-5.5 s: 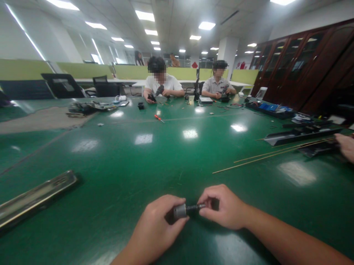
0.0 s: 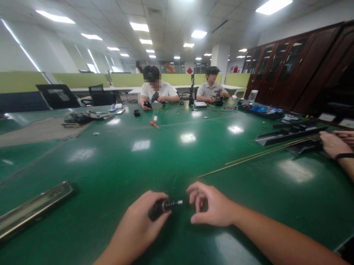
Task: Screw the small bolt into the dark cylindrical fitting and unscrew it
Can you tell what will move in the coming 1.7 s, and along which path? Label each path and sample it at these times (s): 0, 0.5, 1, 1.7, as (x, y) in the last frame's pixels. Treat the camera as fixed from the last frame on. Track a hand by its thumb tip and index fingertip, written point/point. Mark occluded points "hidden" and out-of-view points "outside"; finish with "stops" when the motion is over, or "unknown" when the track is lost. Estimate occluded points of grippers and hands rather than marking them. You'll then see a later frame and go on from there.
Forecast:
dark cylindrical fitting: (161, 207) (177, 225) (180, 227) (171, 224)
small metal bolt: (177, 202) (194, 215) (198, 218) (191, 215)
left hand: (167, 210)/(168, 201) (182, 226)/(187, 217) (184, 228)/(189, 218) (175, 225)/(180, 217)
right hand: (191, 227)/(186, 195) (188, 240)/(186, 217) (190, 229)/(188, 226) (191, 222)/(190, 220)

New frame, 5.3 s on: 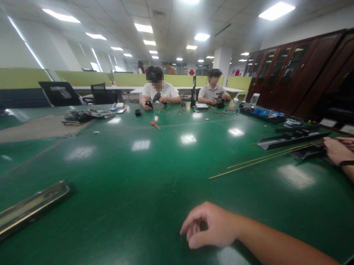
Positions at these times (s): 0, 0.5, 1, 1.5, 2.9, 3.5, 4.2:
small metal bolt: hidden hidden hidden (192, 211) (195, 218) (194, 216) (191, 214)
right hand: (188, 254)/(180, 238) (188, 258)/(179, 239) (191, 239)/(184, 218) (190, 251)/(189, 222) (193, 227)/(192, 225) (194, 223)/(194, 222) (195, 220)/(196, 220)

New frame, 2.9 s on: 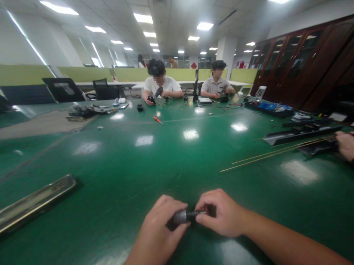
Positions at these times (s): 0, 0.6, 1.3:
dark cylindrical fitting: (181, 217) (178, 214) (175, 212)
left hand: (184, 220)/(189, 211) (181, 216)/(186, 208) (178, 213)/(183, 204)

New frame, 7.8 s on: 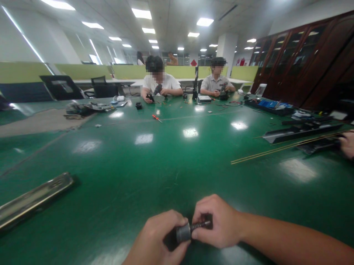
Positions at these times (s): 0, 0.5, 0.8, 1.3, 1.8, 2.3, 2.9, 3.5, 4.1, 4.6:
dark cylindrical fitting: (184, 233) (184, 233) (183, 233) (181, 232) (180, 233) (179, 232) (177, 230) (175, 229) (172, 227) (169, 227)
small metal bolt: (203, 224) (203, 225) (202, 224) (201, 223) (201, 223) (200, 223) (199, 220) (198, 220) (197, 218) (195, 219)
left hand: (183, 236)/(187, 230) (182, 238)/(187, 229) (182, 235)/(186, 228) (181, 235)/(185, 227) (180, 234)/(185, 227) (178, 234)/(183, 227) (176, 233)/(181, 224) (174, 231)/(179, 222) (171, 230)/(175, 221) (168, 230)/(174, 222)
right hand: (195, 237)/(197, 231) (196, 237)/(200, 232) (195, 237)/(200, 232) (196, 236)/(201, 231) (196, 235)/(201, 230) (197, 235)/(201, 229) (196, 231)/(201, 227) (197, 229)/(201, 226) stops

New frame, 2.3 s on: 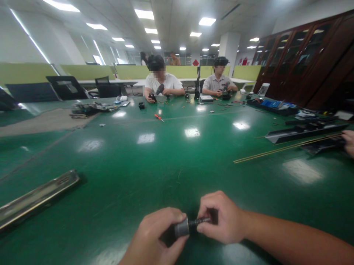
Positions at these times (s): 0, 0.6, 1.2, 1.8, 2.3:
dark cylindrical fitting: (182, 228) (179, 227) (178, 226) (175, 223) (172, 224)
left hand: (181, 230)/(186, 223) (178, 229)/(183, 221) (177, 227)/(182, 219) (174, 227)/(178, 218) (171, 227)/(177, 218)

